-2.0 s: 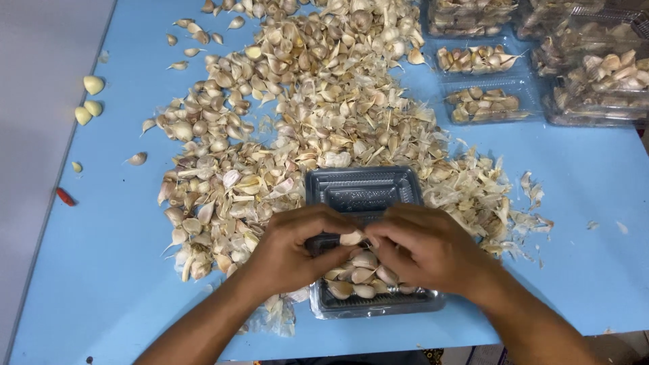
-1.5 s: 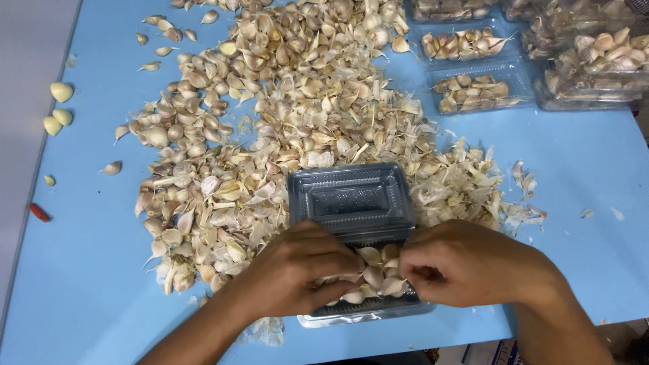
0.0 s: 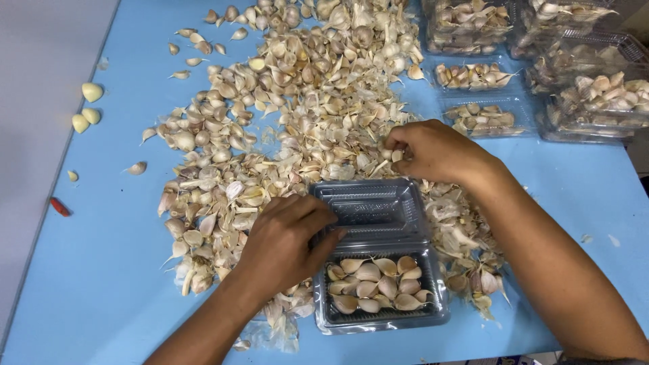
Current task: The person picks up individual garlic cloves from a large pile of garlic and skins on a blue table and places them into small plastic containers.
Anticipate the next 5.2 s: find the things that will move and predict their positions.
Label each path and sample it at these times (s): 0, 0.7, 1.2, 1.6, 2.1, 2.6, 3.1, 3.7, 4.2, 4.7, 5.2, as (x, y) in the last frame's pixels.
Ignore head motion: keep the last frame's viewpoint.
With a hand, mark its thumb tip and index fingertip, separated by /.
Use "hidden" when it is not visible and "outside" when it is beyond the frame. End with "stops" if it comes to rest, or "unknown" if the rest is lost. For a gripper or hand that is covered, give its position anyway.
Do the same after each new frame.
plump garlic clove: (398, 155) (378, 224) (353, 238) (359, 235) (356, 242) (365, 254) (357, 246) hidden hidden hidden hidden
left hand: (337, 233)/(337, 224) (363, 251)/(361, 218) (362, 252)/(364, 233) (360, 251)/(360, 225) (367, 254)/(363, 233) (367, 249)/(370, 241) (361, 257)/(364, 233) (365, 301)/(369, 288) (382, 287)/(390, 274) (388, 297)/(395, 281) (390, 334)/(392, 292)
right hand: (400, 169)/(392, 156) (375, 240)/(378, 222) (359, 251)/(362, 235) (373, 245)/(369, 228) (374, 249)/(375, 242) (374, 252)/(377, 259) (408, 245)/(404, 252) (468, 195)/(466, 201) (464, 196)/(459, 198) (466, 196)/(459, 199) (445, 189)/(440, 183)

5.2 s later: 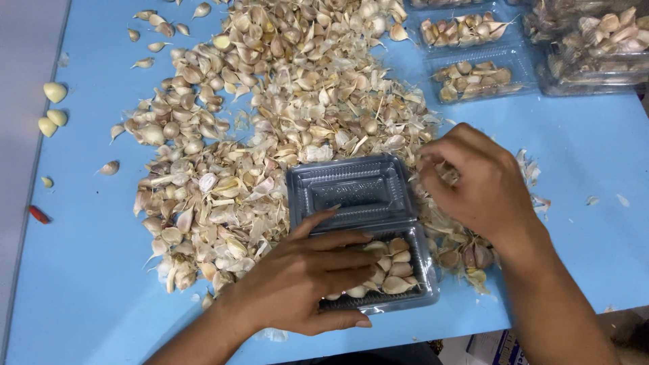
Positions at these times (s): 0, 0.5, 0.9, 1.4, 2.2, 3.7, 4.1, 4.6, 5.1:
clear plastic clamshell container: (359, 233) (358, 236) (358, 234) (359, 235) (358, 236) (359, 234) (357, 234) (358, 233) (366, 200)
left hand: (366, 324)/(371, 278) (300, 205)/(295, 184) (290, 191)/(283, 173) (296, 194)/(284, 160) (296, 196)/(286, 171) (300, 214)/(288, 239) (297, 211)/(307, 228) (296, 210)/(291, 225) (306, 237)/(320, 212)
right hand: (427, 163)/(421, 157) (400, 184)/(411, 183) (403, 178)/(414, 172) (402, 177)/(407, 143) (399, 177)/(402, 154) (420, 201)/(418, 222) (416, 201)/(420, 219) (412, 204)/(414, 215) (423, 170)/(426, 173)

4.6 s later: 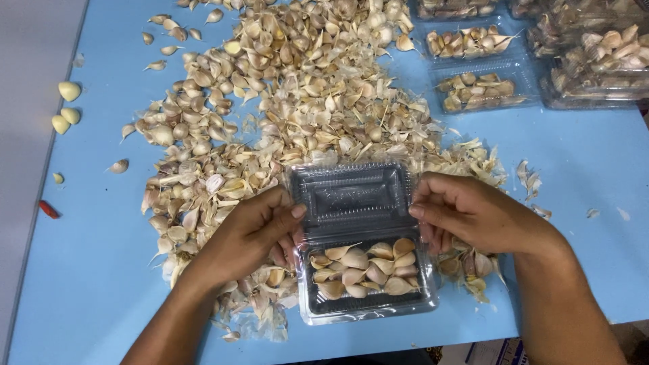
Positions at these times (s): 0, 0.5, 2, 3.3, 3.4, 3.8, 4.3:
clear plastic clamshell container: (360, 237) (370, 205) (398, 146) (500, 76) (509, 78) (520, 75) (518, 78)
left hand: (301, 213)/(295, 228) (310, 240)/(324, 216) (318, 186)/(314, 138) (439, 93)/(426, 74) (445, 90)/(427, 68) (471, 126)/(449, 55) (460, 128)/(459, 65)
right hand: (414, 211)/(416, 221) (426, 177)/(429, 181) (429, 170)/(454, 99) (517, 104)/(526, 69) (506, 109)/(518, 78) (516, 104)/(510, 79) (510, 112)/(500, 86)

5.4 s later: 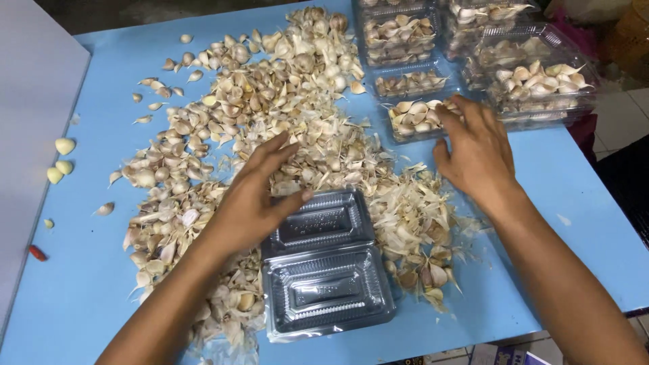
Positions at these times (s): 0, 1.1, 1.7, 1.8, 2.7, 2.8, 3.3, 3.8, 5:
clear plastic clamshell container: (417, 112) (402, 113) stops
long pointed garlic clove: hidden (267, 171) (287, 158) (292, 160) (291, 286) (287, 282) (276, 289) stops
left hand: (307, 200)/(299, 148) (230, 210)/(235, 195) (235, 213)/(239, 196) (235, 214)/(239, 196) (240, 212)/(244, 196) (239, 212)/(243, 196) (233, 214)/(239, 201) (230, 208)/(227, 193) (239, 215)/(236, 198)
right hand: (441, 143)/(438, 109) (293, 174)/(283, 167) (304, 166)/(297, 158) (311, 166)/(303, 158) (313, 303)/(313, 298) (311, 295)/(311, 290) (280, 175)/(278, 173) (284, 179)/(258, 179) (292, 168)/(285, 157)

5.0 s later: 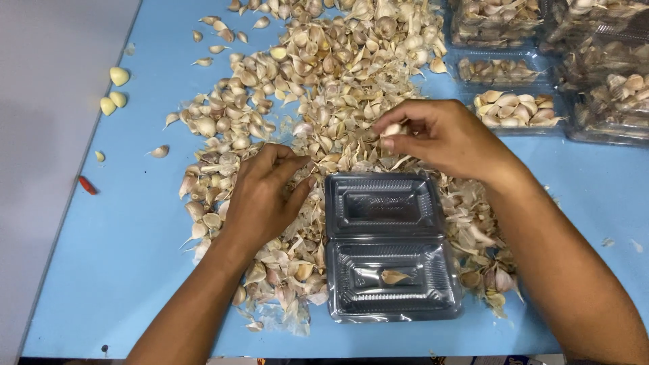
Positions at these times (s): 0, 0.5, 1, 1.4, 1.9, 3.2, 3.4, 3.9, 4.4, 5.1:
small bunch of garlic cloves: (393, 132) (395, 260) (376, 269) (374, 278) stops
left hand: (309, 182)/(309, 165) (332, 202)/(333, 175) (344, 211)/(345, 189) (346, 211)/(347, 191) (343, 210)/(346, 190) (342, 232)/(342, 204) (346, 234)/(345, 206) (342, 230)/(342, 206) (328, 201)/(334, 189) (322, 198)/(331, 183)
right hand: (387, 142)/(377, 129) (392, 280)/(368, 249) (396, 283)/(377, 258) (389, 273)/(372, 263) (411, 244)/(407, 243) (416, 205)/(415, 189) (414, 170)/(405, 162) (360, 153)/(350, 152) (394, 152)/(384, 146) (383, 162)/(365, 151)

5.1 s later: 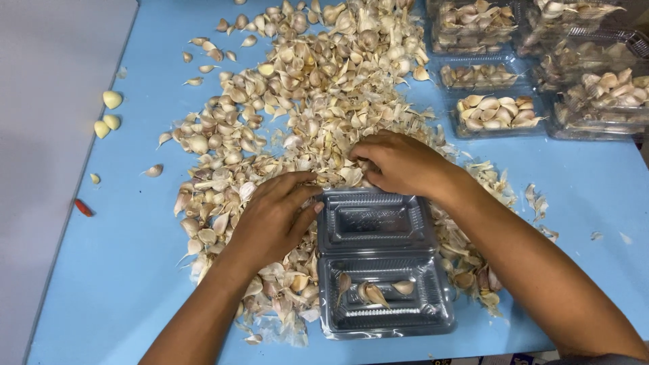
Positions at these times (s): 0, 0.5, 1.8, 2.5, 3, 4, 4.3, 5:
tan garlic clove: hidden hidden (387, 181) (365, 273) stops
garlic clove with loose skin: hidden hidden hidden hidden (369, 153) (381, 147) (379, 198) (375, 251)
left hand: (315, 209)/(322, 194) (316, 208)/(323, 195) (316, 212)/(324, 197) (364, 271)/(359, 259) (353, 268)/(356, 255) (350, 260)/(353, 252) (350, 248)/(355, 238) (357, 252)/(364, 245)
right hand: (372, 171)/(355, 161) (374, 169)/(351, 157) (393, 188)/(384, 166) (385, 221)/(382, 221) (374, 165)/(366, 144) (388, 150)/(377, 143) (384, 203)/(372, 191) (379, 264)/(372, 245)

